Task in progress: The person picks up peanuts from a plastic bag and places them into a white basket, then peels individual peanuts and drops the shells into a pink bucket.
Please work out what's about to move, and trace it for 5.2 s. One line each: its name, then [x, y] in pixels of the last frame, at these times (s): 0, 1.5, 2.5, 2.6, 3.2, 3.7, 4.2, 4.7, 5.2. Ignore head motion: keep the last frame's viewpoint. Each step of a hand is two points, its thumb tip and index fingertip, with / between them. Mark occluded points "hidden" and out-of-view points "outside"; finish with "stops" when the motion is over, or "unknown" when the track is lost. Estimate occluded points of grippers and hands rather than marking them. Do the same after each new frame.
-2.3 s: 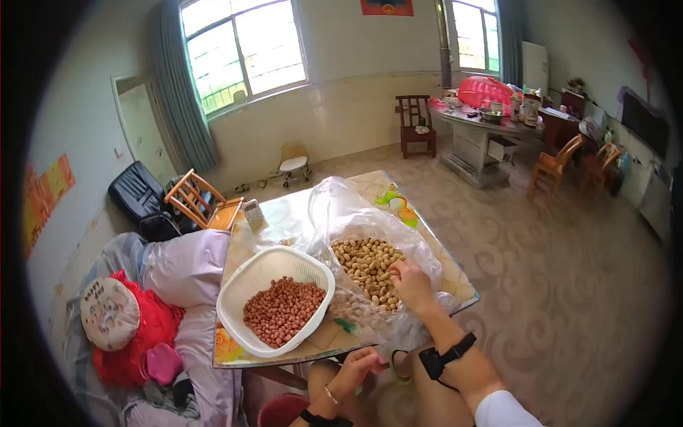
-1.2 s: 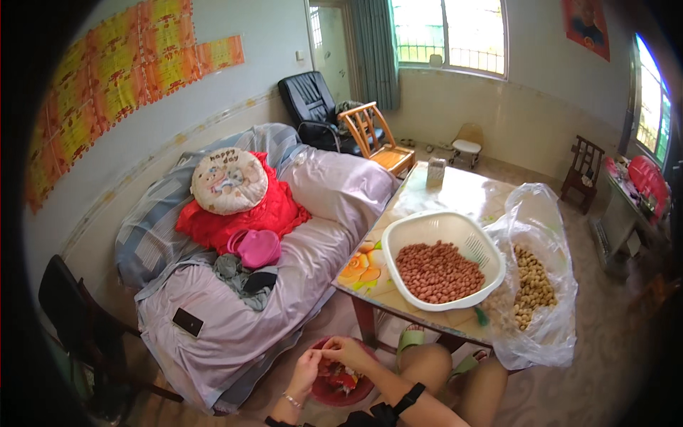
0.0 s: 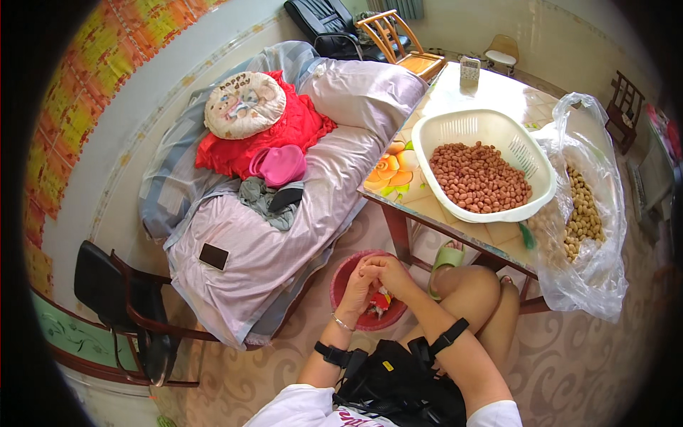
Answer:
peanut in shell: hidden [367, 258] [372, 250] [373, 251] hidden hidden [380, 245] hidden hidden
left hand: [374, 266]/[381, 260] [364, 255]/[369, 255] [370, 253]/[377, 250] [372, 253]/[378, 250] [370, 251]/[378, 250] [374, 251]/[380, 247] [376, 244]/[385, 246] [373, 247]/[384, 246] [365, 258]/[375, 256]
right hand: [364, 270]/[363, 273] [370, 260]/[371, 267] [375, 253]/[371, 264] [376, 253]/[372, 261] [377, 249]/[375, 258] [378, 249]/[376, 254] [381, 245]/[375, 253] [380, 248]/[375, 253] [374, 258]/[372, 262]

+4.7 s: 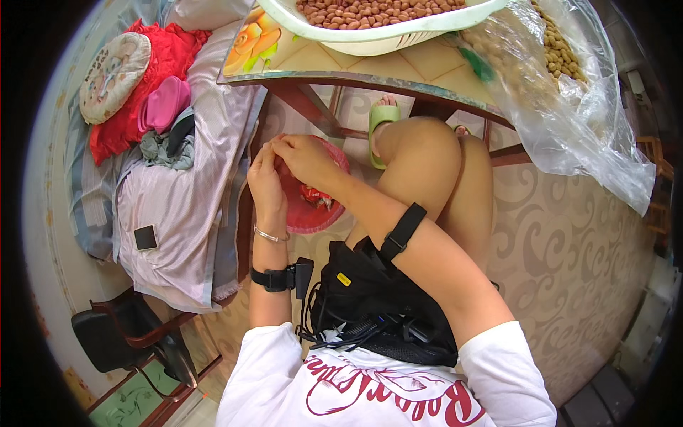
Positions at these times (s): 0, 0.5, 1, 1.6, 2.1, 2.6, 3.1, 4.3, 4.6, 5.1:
left hand: [268, 146]/[283, 138] [261, 165]/[275, 156] [273, 172]/[289, 169] [279, 175]/[290, 164] [283, 176]/[290, 162] [282, 171]/[286, 159] [284, 173]/[285, 163] [287, 175]/[292, 161] [287, 174]/[294, 164] [278, 179]/[278, 170]
right hand: [275, 144]/[276, 151] [276, 159]/[279, 163] [281, 167]/[284, 173] [284, 167]/[287, 174] [289, 167]/[290, 170] [287, 161]/[294, 173] [285, 167]/[293, 173] unknown

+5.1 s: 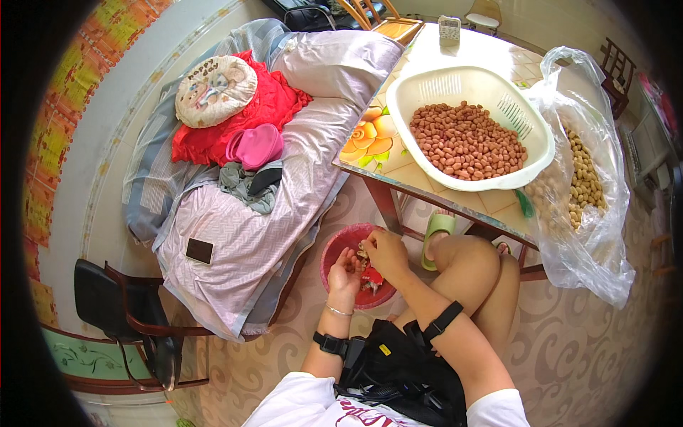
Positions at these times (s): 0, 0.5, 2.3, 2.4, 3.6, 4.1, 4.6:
left hand: [346, 255]/[347, 247] [347, 250]/[352, 244] [462, 114]/[464, 109] [457, 118]/[460, 111] [369, 233]/[370, 225] [374, 234]/[375, 227] [364, 237]/[367, 232]
right hand: [365, 241]/[372, 245] [365, 246]/[370, 248] [360, 248]/[362, 247] [360, 248]/[361, 247] [568, 202]/[568, 197] [554, 209]/[560, 201] [380, 254]/[385, 236]

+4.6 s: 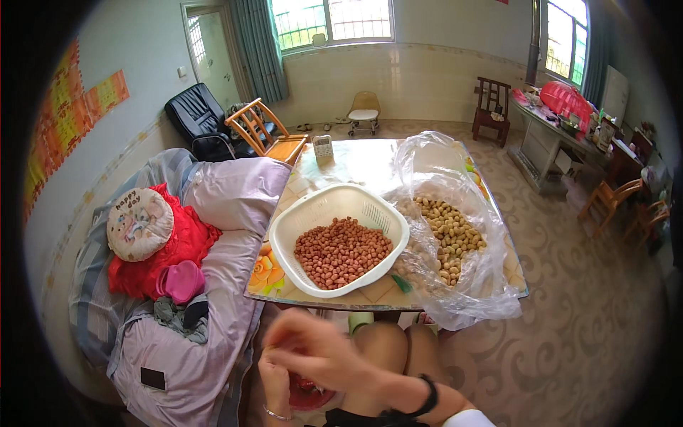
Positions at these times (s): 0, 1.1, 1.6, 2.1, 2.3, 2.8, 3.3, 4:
left hand: [282, 348]/[283, 343] [270, 354]/[274, 352] [273, 354]/[275, 350] [266, 353]/[273, 346] [271, 352]/[274, 344] [277, 352]/[284, 351] [275, 352]/[285, 352] [264, 351]/[277, 347]
right hand: [281, 354]/[281, 342] [274, 356]/[276, 362] stops

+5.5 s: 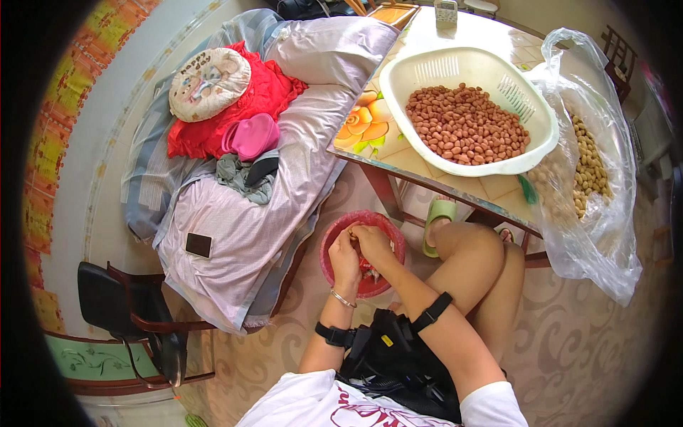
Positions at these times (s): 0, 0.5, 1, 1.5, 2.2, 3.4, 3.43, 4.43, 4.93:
left hand: [347, 230]/[359, 225] [341, 229]/[355, 223] [350, 236]/[351, 224] [349, 235]/[350, 227] [344, 239]/[345, 229] [412, 71]/[420, 74] [411, 70]/[418, 72] [566, 197]/[582, 191] [561, 191]/[566, 190]
right hand: [356, 232]/[352, 234] [357, 227]/[351, 234] [355, 229]/[356, 234] [347, 236]/[351, 235] [353, 229]/[359, 228] [352, 235]/[351, 237] [352, 234]/[352, 236] [341, 240]/[345, 242] [344, 246]/[349, 248]

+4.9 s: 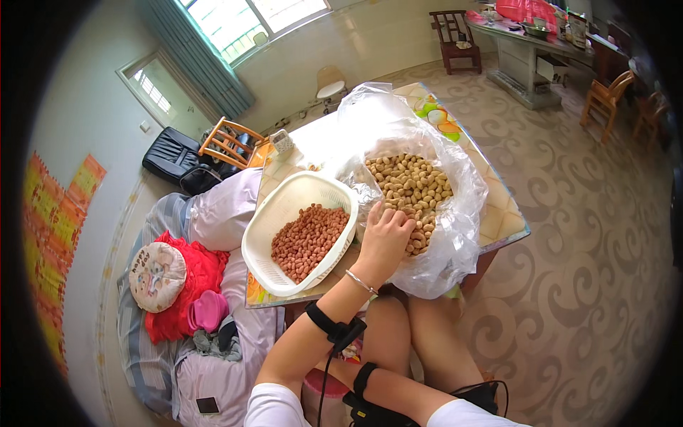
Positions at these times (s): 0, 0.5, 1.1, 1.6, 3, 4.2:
peanut in shell: hidden [359, 299] [284, 353] [286, 351] [291, 351] [296, 351]
left hand: [404, 233]/[410, 227] [346, 303]/[345, 292] [282, 354]/[287, 352] [282, 354]/[284, 351] [290, 355]/[289, 353] [292, 355]/[291, 354]
right hand: [306, 364]/[312, 364] [300, 362]/[306, 362] [289, 357]/[290, 360] [288, 355]/[287, 352] [293, 351]/[297, 350] [301, 347]/[305, 347]

